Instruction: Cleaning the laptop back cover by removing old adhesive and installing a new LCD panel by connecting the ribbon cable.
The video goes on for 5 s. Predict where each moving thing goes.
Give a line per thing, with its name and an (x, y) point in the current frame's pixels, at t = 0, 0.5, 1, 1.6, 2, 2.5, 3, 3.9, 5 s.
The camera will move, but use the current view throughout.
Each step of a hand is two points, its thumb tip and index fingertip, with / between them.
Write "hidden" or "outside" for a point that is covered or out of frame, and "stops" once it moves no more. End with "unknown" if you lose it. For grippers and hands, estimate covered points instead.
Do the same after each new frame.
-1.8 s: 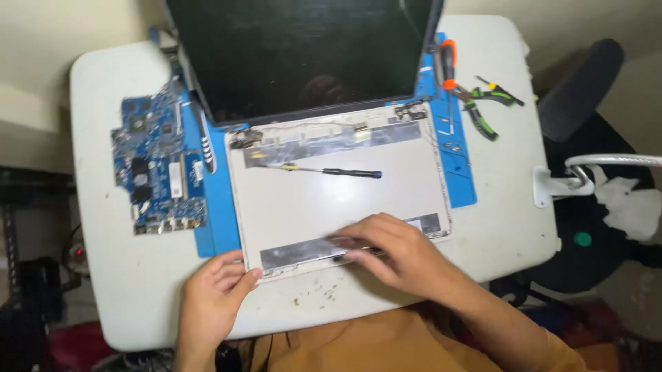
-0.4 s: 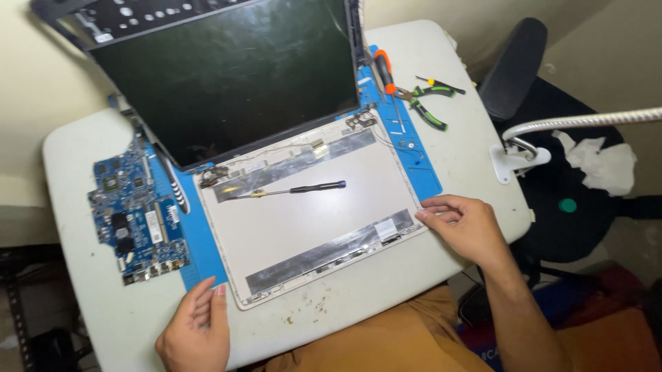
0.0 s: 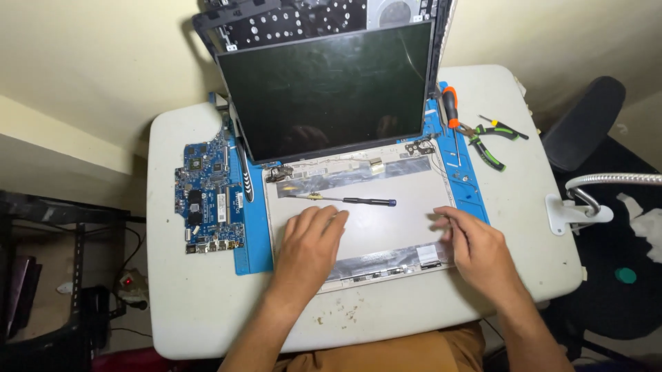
black precision screwdriver with blue cap: (345, 199) (352, 213) (353, 221) (358, 231) (320, 208) (317, 204) (333, 208) (400, 113) (410, 110)
left hand: (339, 229)/(345, 215) (350, 222)/(367, 220) (359, 234)/(370, 227) (355, 231)/(364, 228) (318, 215)/(305, 206) (305, 211)/(292, 199) (331, 215)/(313, 205) (404, 113)/(399, 105) (415, 107)/(409, 107)
right hand: (454, 224)/(435, 214) (474, 184)/(460, 175) (465, 178)/(463, 174) (475, 173)/(469, 174) (467, 177)/(469, 173) (410, 203)/(418, 194) (411, 204)/(417, 196) (428, 166)/(432, 148) (410, 175)/(415, 150)

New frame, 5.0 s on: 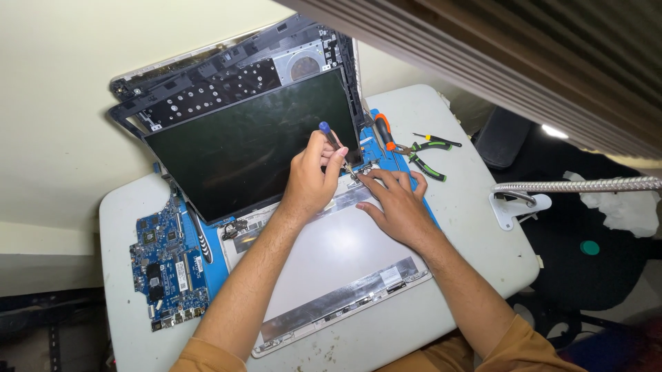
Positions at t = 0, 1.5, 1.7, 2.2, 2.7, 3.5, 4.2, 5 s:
black precision screwdriver with blue cap: (339, 151) (309, 178) (308, 178) (307, 181) (317, 185) (318, 181) (347, 152) (361, 151)
tiny screw: hidden (367, 185) (367, 186) (368, 184) (382, 180) hidden hidden hidden
left hand: (344, 148)/(339, 148) (298, 174)/(293, 171) (298, 175)/(292, 171) (296, 177)/(290, 174) (308, 184)/(302, 183) (317, 180)/(310, 176) (352, 149)/(349, 149) (363, 159)/(365, 153)
right hand: (361, 205)/(361, 180) (365, 190)/(366, 182) (366, 190)/(366, 183) (373, 185)/(367, 179) (389, 177)/(382, 174) (410, 165)/(387, 167) (367, 200)/(363, 182) (381, 165)/(383, 132)

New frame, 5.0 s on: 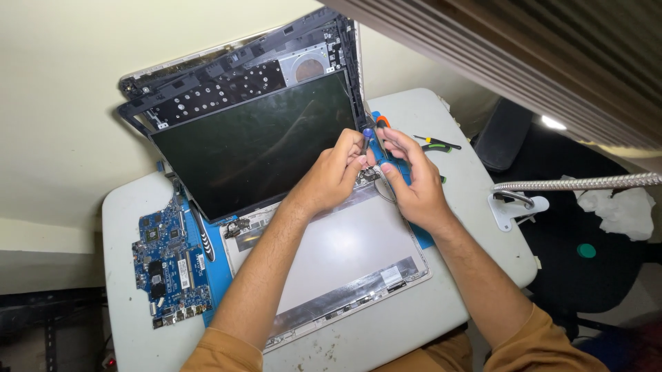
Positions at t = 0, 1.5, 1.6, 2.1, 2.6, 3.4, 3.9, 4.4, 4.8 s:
black precision screwdriver with blue cap: (364, 151) (364, 157) (368, 158) (371, 154) (367, 154) (354, 158) (324, 174) stops
left hand: (366, 158)/(368, 152) (364, 161)/(374, 155) (370, 163)/(369, 144) (375, 160)/(372, 141) (374, 155)/(366, 151) (361, 155)/(356, 149) (326, 167)/(325, 164) stops
right hand: (384, 164)/(386, 132) (360, 151)/(359, 133) (359, 151)/(370, 132) (362, 148)/(370, 128) (362, 146)/(360, 130) (387, 143)/(392, 114) (414, 195)/(416, 193) (412, 190)/(414, 189) (411, 190)/(409, 190)

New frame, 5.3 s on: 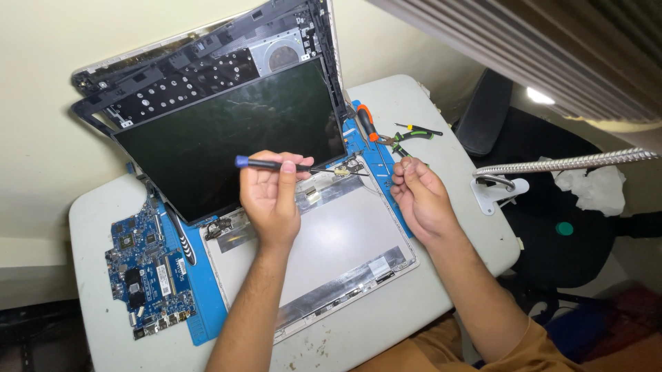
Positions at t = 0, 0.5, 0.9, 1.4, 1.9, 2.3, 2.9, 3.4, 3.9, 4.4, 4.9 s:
black precision screwdriver with blue cap: (301, 168) (311, 184) (312, 187) (308, 150) (339, 144) (340, 143) (347, 142) stops
tiny screw: (405, 161) (393, 173) (388, 170) hidden hidden hidden hidden hidden hidden hidden hidden
left hand: (288, 162)/(284, 159) (298, 183)/(291, 182) (305, 186)/(300, 185) (311, 146)/(309, 137) (342, 139)/(344, 134) (343, 139)/(345, 133) (349, 147)/(345, 137) (351, 148)/(351, 138) (344, 147)/(348, 142) (355, 146)/(353, 140) (356, 144)/(356, 147)
right hand: (407, 165)/(402, 165) (399, 170)/(391, 171) (393, 166)/(384, 170) (382, 145)/(377, 132) (346, 151)/(343, 131) (346, 151)/(344, 127) (342, 141)/(353, 118) (341, 141)/(348, 117) (333, 143)/(345, 113) (344, 138)/(343, 119) (349, 137)/(346, 120)

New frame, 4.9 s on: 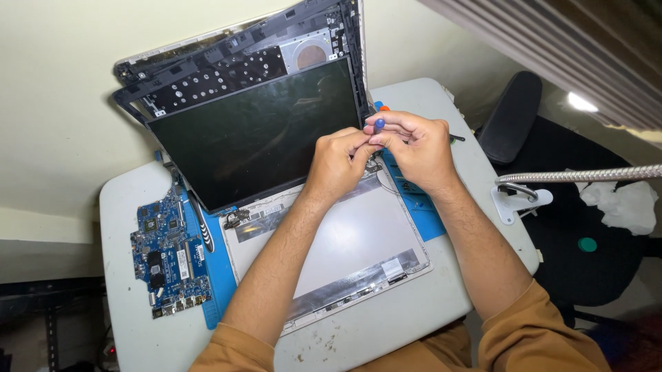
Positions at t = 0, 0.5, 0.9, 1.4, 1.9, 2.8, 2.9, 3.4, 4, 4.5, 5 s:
black precision screwdriver with blue cap: (374, 142) (370, 140) (382, 141) (386, 136) (386, 136) (387, 139) (384, 142) (227, 199) (212, 204) (213, 203) (218, 204)
left hand: (378, 141)/(378, 145) (376, 139)/(375, 134) (389, 141)/(387, 137) (393, 139)/(392, 134) (397, 141)/(389, 136) (397, 142)/(390, 137) (392, 144)/(385, 139) (239, 199)/(238, 201) (223, 201)/(223, 208) (224, 199)/(224, 203) (223, 201)/(226, 209)
right hand: (373, 135)/(371, 117) (368, 130)/(359, 111) (384, 131)/(375, 114) (389, 128)/(382, 111) (394, 125)/(381, 109) (396, 125)/(386, 110) (393, 130)/(385, 110) (215, 194)/(199, 184) (202, 199)/(182, 192) (204, 197)/(183, 188) (204, 205)/(191, 196)

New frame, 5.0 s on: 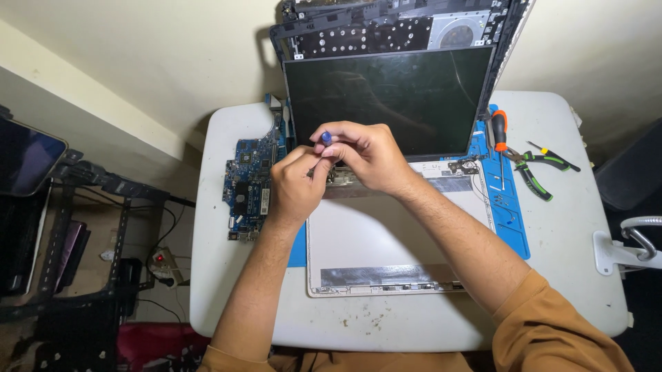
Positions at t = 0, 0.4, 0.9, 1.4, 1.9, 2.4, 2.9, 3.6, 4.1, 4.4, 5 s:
right hand: (321, 149)/(312, 138) (318, 146)/(323, 125) (320, 148)/(316, 133) (322, 147)/(325, 127) (318, 145)/(315, 126) (314, 145)/(307, 128) (318, 144)/(308, 129) (323, 142)/(305, 129) (322, 141)/(305, 129) (323, 141)/(305, 130) (314, 146)/(312, 129)

